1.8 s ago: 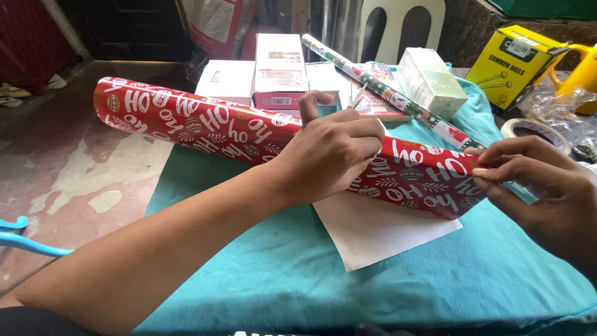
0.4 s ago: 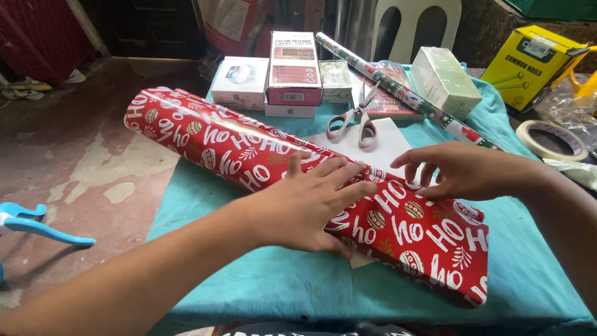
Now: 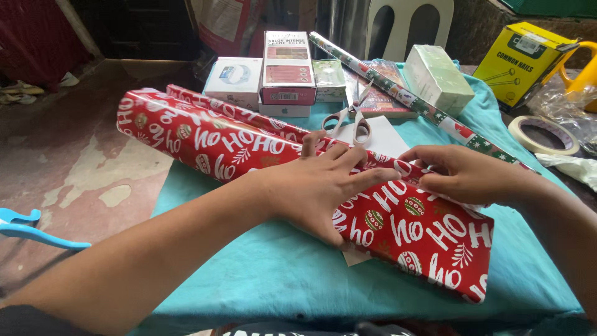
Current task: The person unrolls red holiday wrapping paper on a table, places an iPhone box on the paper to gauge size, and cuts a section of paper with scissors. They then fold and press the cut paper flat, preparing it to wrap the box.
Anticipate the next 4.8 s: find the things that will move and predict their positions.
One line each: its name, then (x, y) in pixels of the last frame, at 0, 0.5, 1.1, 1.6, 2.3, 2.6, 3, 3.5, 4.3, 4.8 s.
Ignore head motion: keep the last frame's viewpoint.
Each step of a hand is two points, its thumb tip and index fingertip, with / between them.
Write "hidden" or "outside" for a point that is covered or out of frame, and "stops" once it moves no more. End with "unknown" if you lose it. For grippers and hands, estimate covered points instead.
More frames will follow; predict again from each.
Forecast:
red holiday wrapping paper: (294, 163) (304, 161) (323, 158) (322, 150) (324, 150) (319, 156) (311, 157) (317, 164) (322, 164) (322, 161)
white iPhone box: hidden hidden hidden hidden hidden (285, 240) (284, 243) (279, 247) (271, 255) (272, 251)
left hand: (335, 247)/(396, 175) (329, 235)/(380, 192) (275, 219)/(303, 221) (328, 219)/(339, 184) (269, 215)/(300, 202) (225, 255)/(268, 235) (210, 275)/(259, 241) (215, 254)/(219, 255) (204, 240)/(208, 247) (207, 237)/(212, 242)
right hand: (413, 179)/(398, 165) (405, 185)/(395, 158) (412, 164)/(415, 158) (427, 145)/(422, 120) (434, 133)/(433, 108) (441, 133)/(433, 102) (423, 141)/(421, 105) (303, 264)/(294, 228) (305, 292)/(292, 243) (312, 314)/(296, 246)

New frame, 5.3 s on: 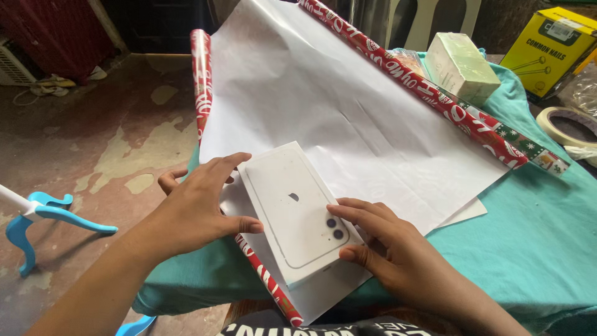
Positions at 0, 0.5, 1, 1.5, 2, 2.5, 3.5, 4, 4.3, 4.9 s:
red holiday wrapping paper: (340, 140) (336, 137) (336, 140) (337, 141) (339, 140) (342, 143) (348, 122) stops
white iPhone box: (298, 213) (295, 216) (284, 221) (284, 219) (288, 214) (282, 216) (293, 190) (324, 173) (338, 173) (360, 175)
left hand: (262, 235)/(246, 156) (264, 237)/(242, 166) (248, 242)/(232, 170) (245, 206)/(229, 157) (237, 204)/(236, 199) (243, 200)/(231, 206) (264, 187)/(242, 137) (293, 166)/(275, 119) (313, 156)/(294, 109) (347, 145)/(345, 106)
right hand: (341, 252)/(327, 209) (297, 312)/(303, 218) (296, 313)/(292, 227) (291, 308)/(297, 221) (303, 296)/(297, 221) (304, 299)/(278, 243) (308, 267)/(314, 202) (345, 230)/(358, 179) (368, 218)/(374, 177) (413, 187)/(395, 197)

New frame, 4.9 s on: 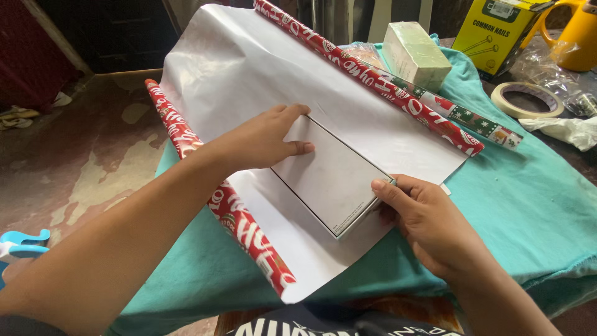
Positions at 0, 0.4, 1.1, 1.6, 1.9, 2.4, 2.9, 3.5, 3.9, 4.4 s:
white iPhone box: (328, 175) (334, 178) (334, 180) (334, 185) (333, 185) (330, 183) (331, 181) (338, 170) (336, 176) (341, 184)
left hand: (312, 148)/(307, 109) (317, 151)/(315, 117) (318, 152)/(314, 121) (315, 152)/(312, 122) (312, 152)/(310, 122) (313, 152)/(311, 122) (312, 149)/(309, 123) (297, 119)/(311, 103) (300, 135)/(308, 115) (331, 193)/(345, 136)
right hand: (378, 182)/(364, 194) (375, 189)/(384, 215) (371, 189)/(387, 214) (407, 196)/(401, 184) (420, 193)/(411, 180) (347, 238)/(351, 181) (347, 247)/(350, 192) (352, 226)/(361, 180) (350, 234)/(357, 185) (371, 235)/(380, 171)

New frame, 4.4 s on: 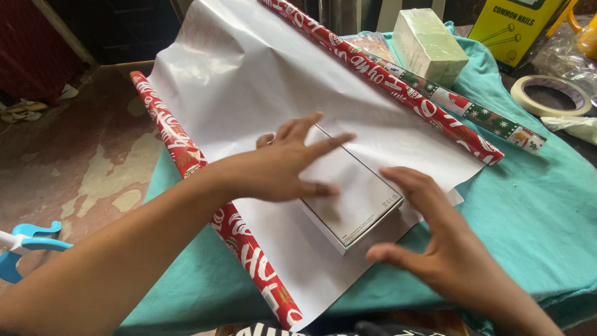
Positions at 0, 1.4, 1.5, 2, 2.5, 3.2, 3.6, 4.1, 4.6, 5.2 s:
white iPhone box: (343, 189) (335, 185) (328, 185) (246, 187) (169, 193) (128, 214) (148, 217) (163, 210) (231, 191) (206, 154)
left hand: (332, 199)/(348, 138) (317, 258)/(367, 162) (313, 259)/(362, 158) (238, 241)/(249, 151) (223, 220)/(123, 152) (194, 236)/(97, 192) (186, 222)/(135, 197) (187, 227)/(147, 191) (208, 239)/(225, 149) (256, 203)/(231, 151)
right hand: (374, 246)/(385, 177) (426, 203)/(410, 189) (424, 206)/(405, 192) (419, 204)/(405, 192) (403, 204)/(393, 182) (314, 261)/(269, 238) (291, 287)/(229, 294) (361, 238)/(311, 212) (357, 248)/(309, 229) (346, 215)/(317, 177)

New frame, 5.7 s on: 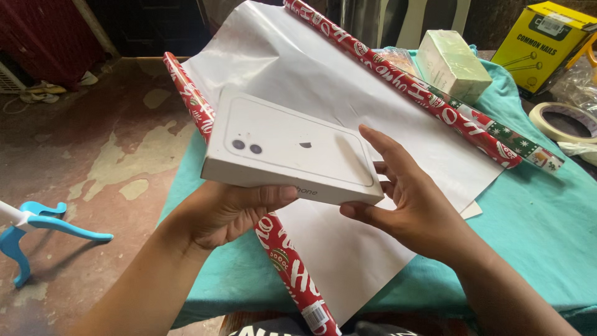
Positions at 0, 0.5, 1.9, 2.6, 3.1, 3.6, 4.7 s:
red holiday wrapping paper: (331, 126) (331, 126) (331, 126) (331, 126) (331, 126) (331, 126) (328, 140)
white iPhone box: (294, 149) (321, 147) (332, 151) (336, 162) (310, 181) (280, 171) (239, 166)
left hand: (284, 193)/(289, 150) (292, 146)/(304, 138) (301, 149)/(296, 144) (309, 157)/(303, 147) (280, 172)/(252, 152) (249, 166)/(219, 135) (179, 175)/(180, 145)
right hand: (345, 212)/(359, 131) (338, 223)/(378, 147) (326, 238)/(401, 147) (393, 177)/(379, 158) (419, 189)/(403, 171) (458, 202)/(432, 185) (470, 141)/(482, 104)

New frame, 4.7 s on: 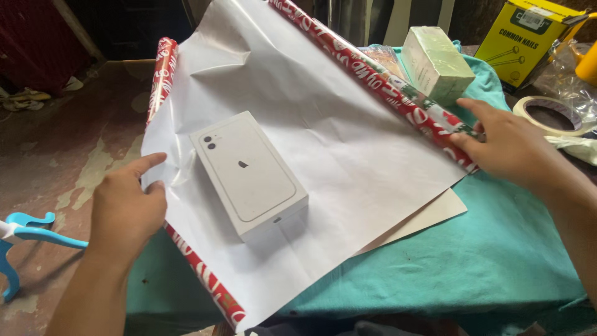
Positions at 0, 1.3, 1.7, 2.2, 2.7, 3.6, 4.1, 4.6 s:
red holiday wrapping paper: (308, 145) (282, 141) (270, 141) (265, 142) (273, 148) (340, 135) stops
white-handled scissors: hidden hidden hidden hidden (402, 76) (446, 91) (442, 93) (428, 99)
left hand: (160, 183)/(160, 152) (335, 228)/(329, 199) (308, 225)/(302, 196) (306, 222)/(298, 204) (157, 154)/(129, 139) (218, 145)/(215, 107) (245, 135)/(231, 109) (246, 159)/(234, 119)
right hand: (455, 140)/(466, 103) (413, 137)/(401, 114) (367, 132)/(357, 119) (371, 123)/(364, 108) (397, 103)/(393, 95) (429, 118)/(430, 115) (431, 121)/(435, 113) (421, 127)/(426, 110)

